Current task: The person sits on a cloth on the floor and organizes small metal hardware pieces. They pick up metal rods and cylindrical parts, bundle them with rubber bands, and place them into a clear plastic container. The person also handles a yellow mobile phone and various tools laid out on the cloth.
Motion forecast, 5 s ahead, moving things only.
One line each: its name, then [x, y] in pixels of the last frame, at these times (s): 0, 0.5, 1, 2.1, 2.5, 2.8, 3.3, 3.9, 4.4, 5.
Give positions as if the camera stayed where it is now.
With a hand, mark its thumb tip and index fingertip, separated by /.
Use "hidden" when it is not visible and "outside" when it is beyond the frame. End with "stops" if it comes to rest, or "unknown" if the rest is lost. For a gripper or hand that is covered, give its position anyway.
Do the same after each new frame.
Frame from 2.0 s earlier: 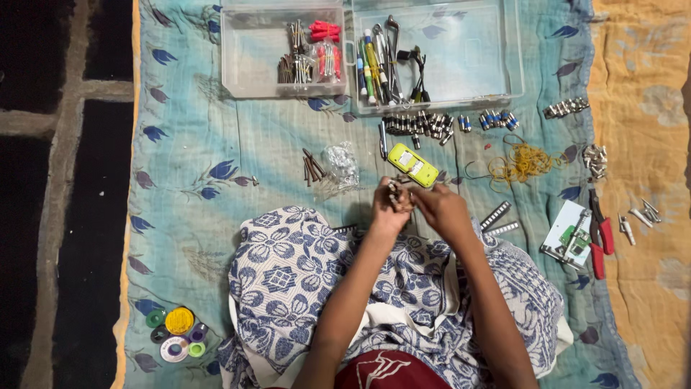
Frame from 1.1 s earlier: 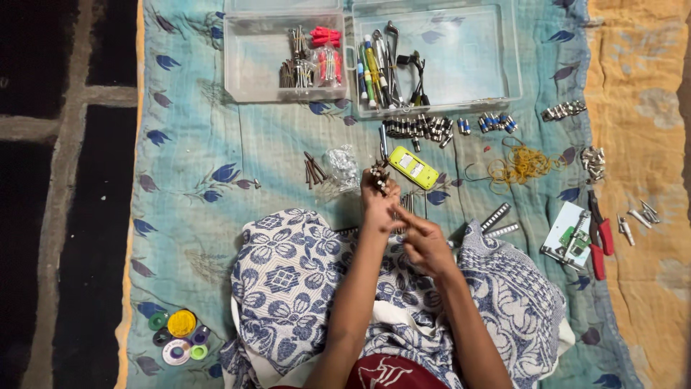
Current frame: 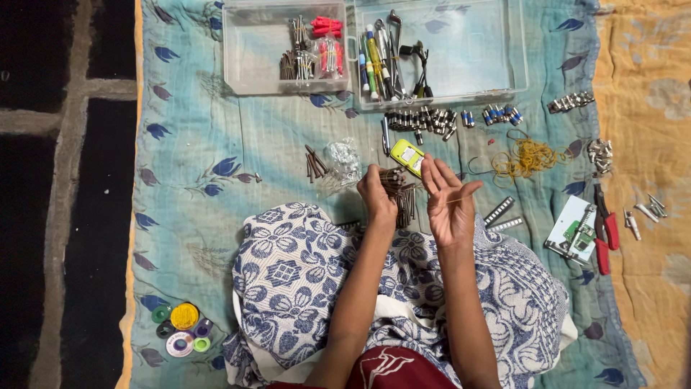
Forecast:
bundle of rusty brown nails: [391, 180] [386, 180] [385, 179] [396, 186] [392, 184] [380, 182] [362, 180] [330, 180] [348, 182] [371, 190]
thin yellow rubber band: [455, 200] [439, 204] [408, 201] hidden hidden [389, 228] [387, 270] hidden hidden [370, 191]
left hand: [376, 167]/[382, 172] [371, 168]/[378, 172] [377, 170]/[377, 177] [378, 173]/[382, 183] [375, 174]/[383, 184] [373, 171]/[379, 177] [358, 170]/[364, 177] [321, 178]/[330, 167] [323, 175]/[332, 175] [351, 176]/[358, 185]
right hand: [483, 182]/[436, 160] [465, 186]/[426, 179] [401, 200]/[401, 192] [415, 204]/[413, 203] [381, 220]/[389, 199] [369, 244]/[367, 214] [380, 288]/[381, 274] [451, 217]/[411, 205] [396, 208]/[420, 170] [351, 203]/[393, 170]

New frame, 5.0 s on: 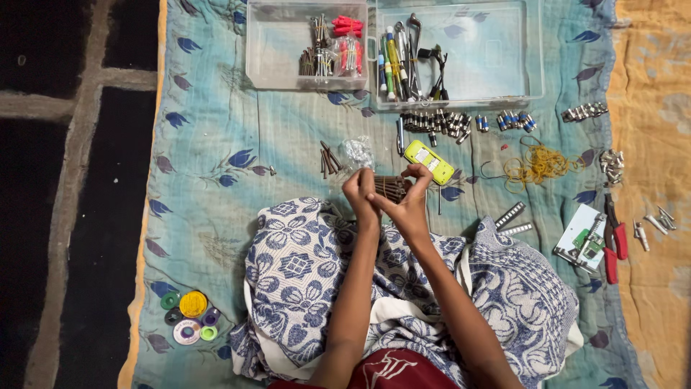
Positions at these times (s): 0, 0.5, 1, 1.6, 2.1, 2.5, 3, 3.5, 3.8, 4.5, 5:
bundle of rusty brown nails: [388, 188] [394, 201] [382, 200] [376, 189] [370, 188] [361, 186] [372, 188] [386, 187] [387, 188] [379, 188] [344, 182]
thin yellow rubber band: [389, 188] [390, 197] [394, 194] [390, 200] [387, 204] [386, 200] [384, 195] [382, 190] [383, 191] hidden hidden
left hand: [368, 173]/[375, 182] [388, 178]/[394, 185] [384, 178]/[386, 188] [367, 175]/[383, 177] [358, 178]/[373, 179] [349, 175]/[361, 180] [357, 181]/[366, 184] [366, 177]/[375, 187] [365, 176]/[375, 185] [366, 177]/[371, 181] [333, 175]/[342, 180]
right hand: [370, 198]/[411, 169] [382, 188]/[396, 184] [433, 159]/[411, 164] [438, 179]/[433, 191] [395, 208]/[400, 197] [417, 230]/[408, 198] [391, 258]/[379, 250] [404, 217]/[378, 209] [389, 218]/[382, 215] [422, 200]/[432, 212] [396, 196]/[393, 202]

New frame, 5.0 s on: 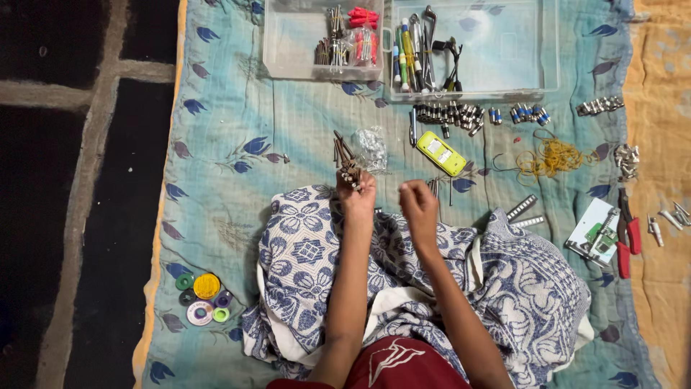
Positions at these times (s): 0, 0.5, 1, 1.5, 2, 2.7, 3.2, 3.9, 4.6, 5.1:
bundle of rusty brown nails: [351, 176] [367, 183] [386, 187] [390, 178] [390, 182] [388, 188] [402, 193] [382, 175] [402, 184] [378, 188]
thin yellow rubber band: hidden [369, 183] [384, 187] [397, 191] [401, 200] [403, 197] [404, 195] [405, 189] [405, 183] [376, 188]
left hand: [341, 169]/[350, 174] [372, 160]/[375, 175] [384, 164]/[388, 173] [381, 169]/[396, 173] [380, 173]/[389, 174] [380, 175]/[391, 174] [385, 178]/[392, 182] [376, 169]/[381, 170] [375, 168]/[390, 177] [353, 171]/[364, 179]
right hand: [404, 187]/[400, 193] [377, 193]/[377, 189] [396, 186]/[391, 191] [412, 190]/[403, 194] [413, 191]/[412, 192] [397, 191]/[393, 193] [414, 193]/[409, 191] [432, 210]/[430, 209] [448, 149]/[430, 145] [396, 195]/[389, 199]

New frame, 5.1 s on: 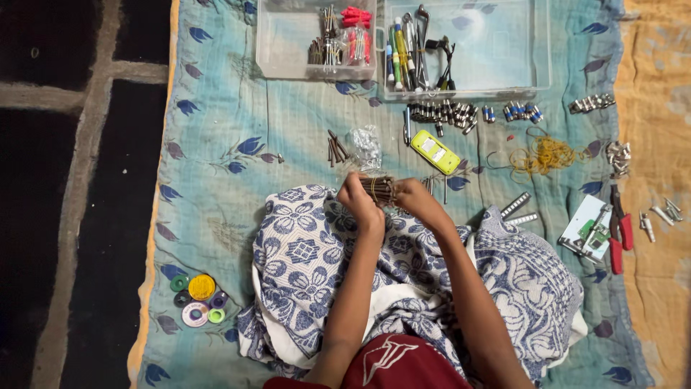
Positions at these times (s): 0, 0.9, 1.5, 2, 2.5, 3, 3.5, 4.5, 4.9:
bundle of rusty brown nails: [377, 189] [373, 191] [356, 186] [354, 182] [357, 184] [355, 185] [357, 188] [354, 189] [380, 194]
thin yellow rubber band: [375, 189] hidden hidden [374, 175] [370, 180] [371, 180] [373, 182] [355, 186] [363, 191]
left hand: [351, 172]/[362, 180] [364, 183]/[372, 183] [347, 179]/[353, 182] [337, 175]/[339, 182] [336, 178]/[339, 180] [334, 183]/[336, 187] [335, 185]/[337, 189] [330, 181]/[340, 187] [356, 180]/[369, 191]
right hand: [395, 197]/[388, 201] [387, 221]/[395, 215] [390, 254]/[382, 241] [396, 175]/[414, 181] [417, 163]/[410, 193] [405, 173]/[408, 168] [414, 170]/[401, 176] [351, 204]/[364, 175] [376, 195]/[392, 182]

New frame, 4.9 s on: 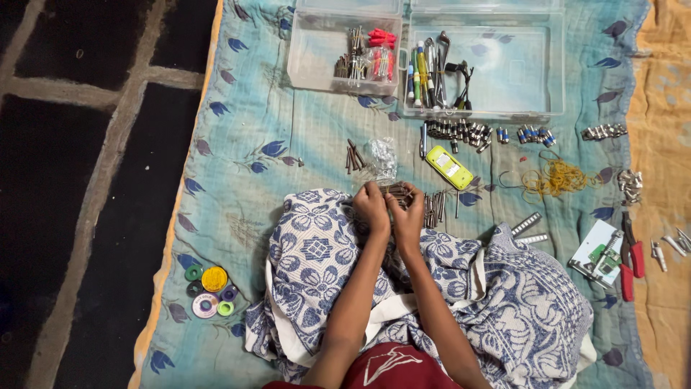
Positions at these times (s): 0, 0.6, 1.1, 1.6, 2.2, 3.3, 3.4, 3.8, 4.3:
bundle of rusty brown nails: [394, 194] [401, 203] [404, 208] [416, 174] [363, 55] [350, 76] [352, 82] [358, 75] [358, 75]
bunch of dark steel nails: [433, 209] [433, 209] [433, 209] [433, 209] [433, 209] [433, 209] [433, 209] [433, 209] [453, 233]
thin yellow rubber band: [377, 193] [389, 200] [399, 206] hidden hidden hidden hidden hidden hidden
left hand: [370, 184]/[382, 195] [389, 184]/[393, 198] [390, 187]/[396, 197] [413, 172]/[408, 167] [361, 52]/[362, 60] [344, 72]/[341, 71] [345, 75]/[341, 77] [352, 95]/[354, 96] [437, 245]/[430, 235]
right hand: [389, 196]/[405, 186] [399, 196]/[399, 199] [433, 196]/[420, 198] [422, 162]/[417, 165] [354, 36]/[351, 45] [353, 55]/[353, 52] [361, 65]/[357, 58] [544, 181]/[542, 180] [466, 232]/[472, 228]

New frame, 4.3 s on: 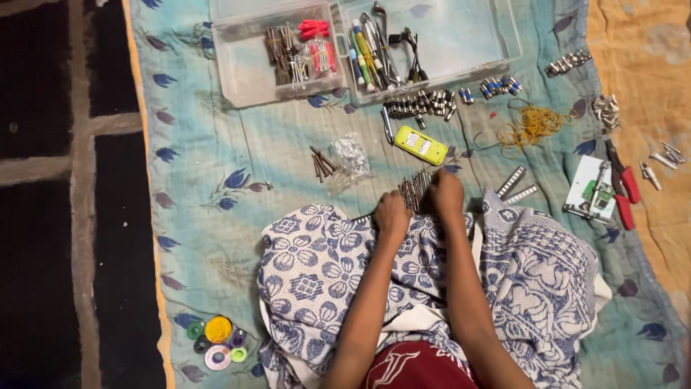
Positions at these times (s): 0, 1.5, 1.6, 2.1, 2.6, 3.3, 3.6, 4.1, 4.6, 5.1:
bunch of dark steel nails: [416, 191] [399, 193] [401, 194] [405, 193] [400, 192] [415, 197] [418, 195] [417, 196] [435, 186] [418, 195]
left hand: [405, 207]/[396, 199] [392, 198]/[387, 204] [386, 197]/[387, 201] [380, 193]/[382, 197] [381, 191]/[387, 195] [399, 203]/[396, 204] [398, 184]/[400, 195] [412, 176]/[410, 176] [409, 167]/[429, 167] [404, 177]/[416, 176]
right hand: [431, 184]/[436, 178] [396, 198]/[411, 193] [398, 198]/[412, 194] [403, 195]/[412, 192] [405, 194]/[409, 191] [413, 184]/[410, 188] [419, 181]/[412, 178] [421, 172]/[414, 174] [414, 184]/[430, 175] [396, 193]/[414, 184]

